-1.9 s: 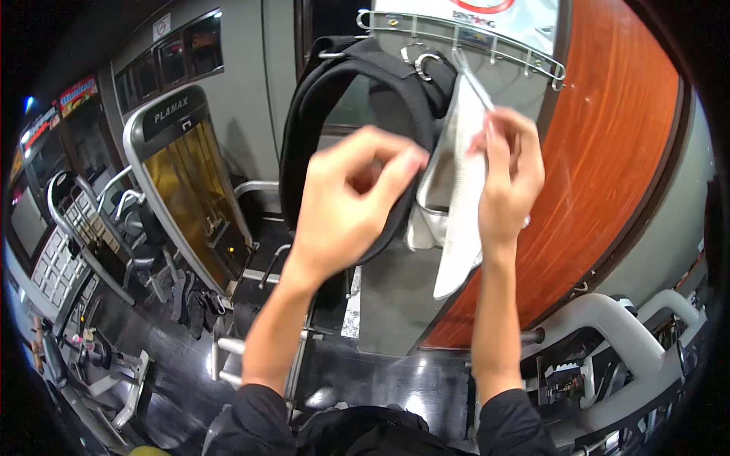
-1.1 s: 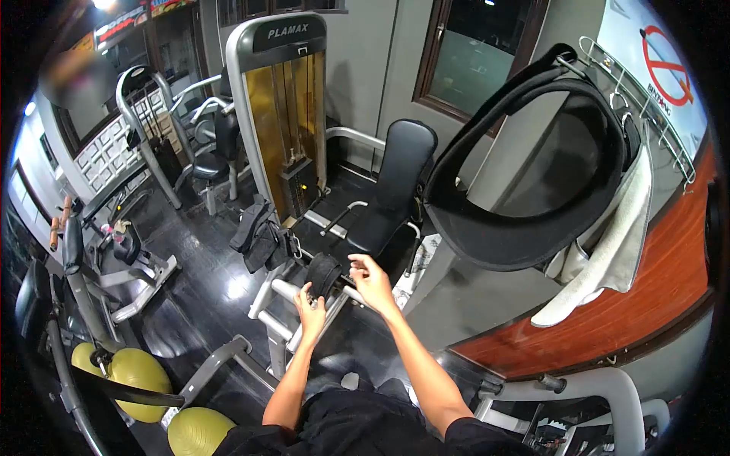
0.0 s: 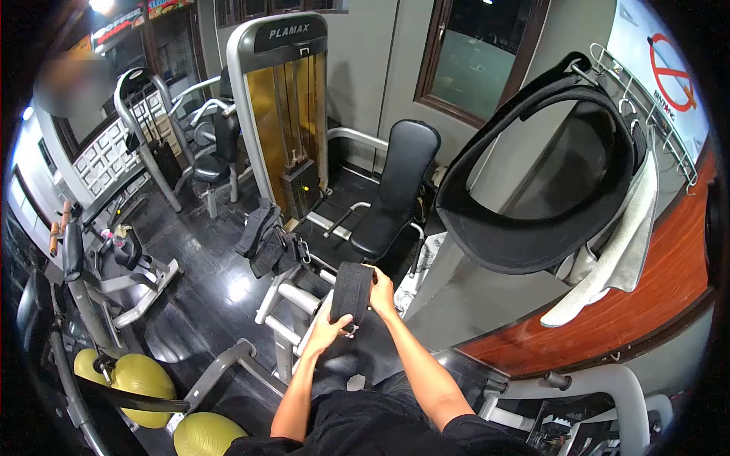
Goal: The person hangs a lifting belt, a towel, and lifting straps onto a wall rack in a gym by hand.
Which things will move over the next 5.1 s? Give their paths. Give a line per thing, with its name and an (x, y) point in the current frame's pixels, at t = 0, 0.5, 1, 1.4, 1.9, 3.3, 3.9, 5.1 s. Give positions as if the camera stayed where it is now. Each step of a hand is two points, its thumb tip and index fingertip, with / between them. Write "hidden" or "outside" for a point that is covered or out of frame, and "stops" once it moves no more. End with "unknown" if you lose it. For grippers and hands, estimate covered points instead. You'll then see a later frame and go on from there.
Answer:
black ankle cuff strap with D-rings: (352, 293) (370, 291) (372, 279) (380, 280) (397, 282) (399, 319) (396, 314) (413, 316)
left hand: (351, 316)/(347, 303) (363, 323)/(366, 315) (351, 300)/(355, 288) (360, 296)/(362, 290) (374, 313)/(376, 306) (386, 320)/(388, 313) (376, 298)/(378, 302) (393, 315)/(394, 306)
right hand: (367, 277)/(363, 265) (388, 266)/(385, 268) (394, 293)/(395, 282) (399, 313)/(408, 280) (430, 312)/(425, 302) (398, 325)/(404, 310) (400, 324)/(405, 307) (427, 313)/(425, 312)

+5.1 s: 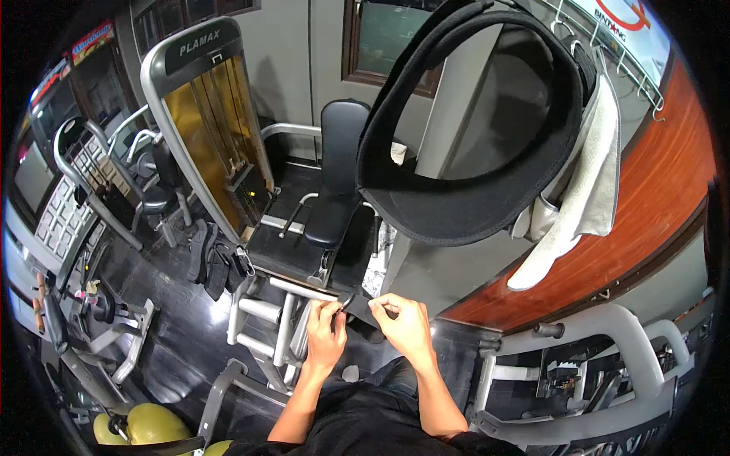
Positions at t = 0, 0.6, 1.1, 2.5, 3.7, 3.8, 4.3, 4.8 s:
black ankle cuff strap with D-rings: (360, 310) (357, 324) (356, 313) (374, 324) (353, 320) (352, 320) (377, 332) (360, 311)
left hand: (341, 313)/(338, 304) (337, 316)/(338, 308) (350, 321)/(350, 312) (363, 343)/(373, 333) (342, 333)/(336, 339) (341, 333)/(340, 341) (367, 334)/(367, 337) (356, 325)/(354, 313)
right hand: (373, 305)/(373, 303) (364, 312)/(368, 310) (367, 310)/(371, 305) (384, 284)/(390, 286) (356, 292)/(364, 285) (353, 295)/(360, 288) (387, 315)/(394, 307) (424, 322)/(423, 309)

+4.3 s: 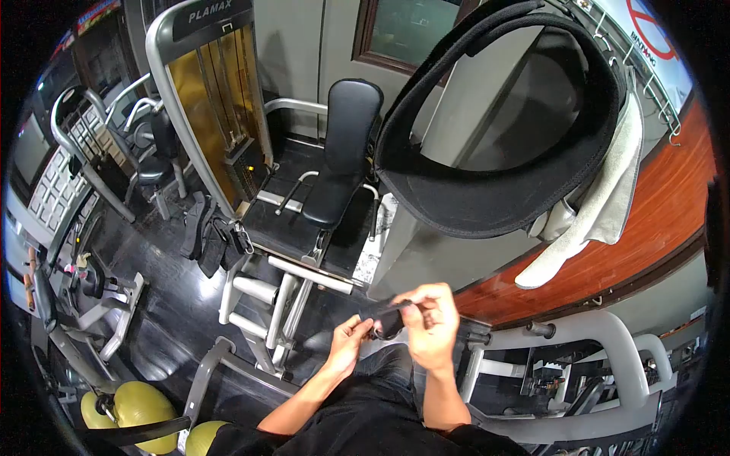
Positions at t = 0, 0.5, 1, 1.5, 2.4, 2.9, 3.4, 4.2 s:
black ankle cuff strap with D-rings: (386, 321) (371, 298) (378, 298) (384, 307) (391, 324) (397, 313) (379, 293) (426, 288)
left hand: (370, 322)/(370, 325) (363, 313)/(361, 300) (374, 319)/(368, 307) (377, 334)/(374, 328) (378, 365)/(386, 359) (377, 353)/(388, 347) (365, 313)/(365, 296) (423, 299)/(418, 276)
right hand: (404, 307)/(412, 298) (442, 315)/(440, 301) (441, 310)/(440, 300) (441, 305)/(440, 295) (407, 310)/(409, 303) (406, 302)/(406, 294) (415, 293)/(418, 272) (451, 299)/(456, 294)

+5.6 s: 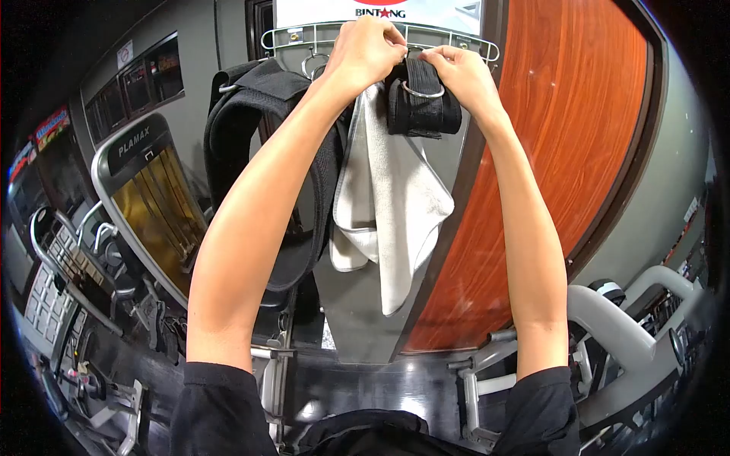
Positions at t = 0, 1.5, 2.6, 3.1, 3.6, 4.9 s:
black lifting strap with metal hook: (169, 333) (169, 333) (178, 334) (183, 335) (199, 340) (200, 335)
left hand: (402, 49)/(397, 42) (214, 354)/(217, 351) (179, 328)/(177, 325) (182, 327)/(180, 324) (180, 330)/(162, 316) (201, 351)/(210, 348)
right hand: (428, 56)/(424, 57) (209, 337)/(205, 334) (192, 335)/(186, 325) (194, 332)/(190, 324) (216, 317)/(212, 314) (212, 307)/(211, 301)

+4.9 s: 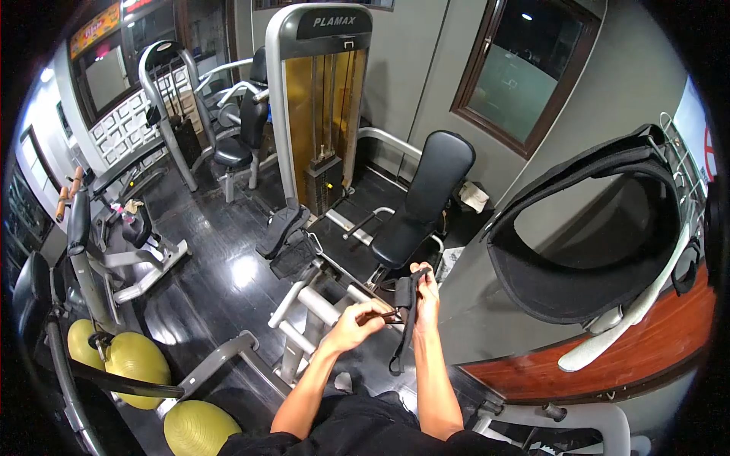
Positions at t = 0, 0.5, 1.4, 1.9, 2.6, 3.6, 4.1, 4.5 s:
black lifting strap with metal hook: (405, 308) (426, 309) (523, 340) (630, 386) (674, 359) (688, 280) (684, 280) (691, 295)
left hand: (385, 322)/(389, 317) (401, 310)/(407, 311) (484, 334)/(479, 340) (569, 389)/(575, 378) (689, 325)/(687, 323) (702, 239)/(697, 230) (697, 247)/(693, 237) (675, 330)/(679, 331)
right hand: (419, 273)/(420, 266) (464, 286)/(464, 275) (564, 328)/(566, 322) (643, 348)/(650, 345) (684, 341)/(684, 324) (700, 254)/(700, 247) (693, 261)/(693, 256) (678, 336)/(683, 333)

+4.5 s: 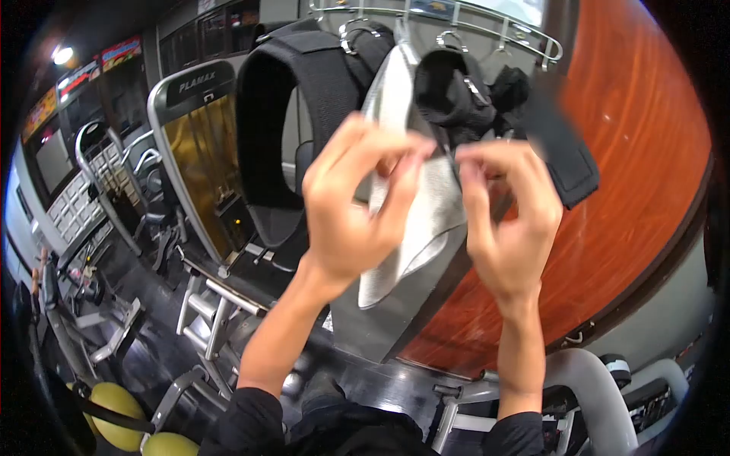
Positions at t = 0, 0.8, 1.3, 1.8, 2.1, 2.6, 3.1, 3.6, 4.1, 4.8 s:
black lifting strap with metal hook: (165, 251) (165, 251) (165, 251) (168, 241) (173, 239) (165, 251) (168, 256) (152, 259) (134, 262) (145, 257)
left hand: (409, 158)/(418, 152) (185, 320)/(185, 315) (168, 297)/(169, 294) (167, 244)/(159, 236) (171, 241)/(164, 234) (156, 238)/(156, 236) (167, 247)/(162, 244) (144, 245)/(147, 248) (119, 248)/(128, 250) (134, 244)/(151, 239)
right hand: (469, 172)/(469, 155) (223, 285)/(222, 282) (179, 266)/(178, 261) (179, 234)/(181, 227) (185, 241)/(187, 236) (184, 240)/(185, 238) (184, 240)/(185, 237) (184, 241)/(186, 238) (180, 234)/(186, 227) (151, 233)/(149, 228)

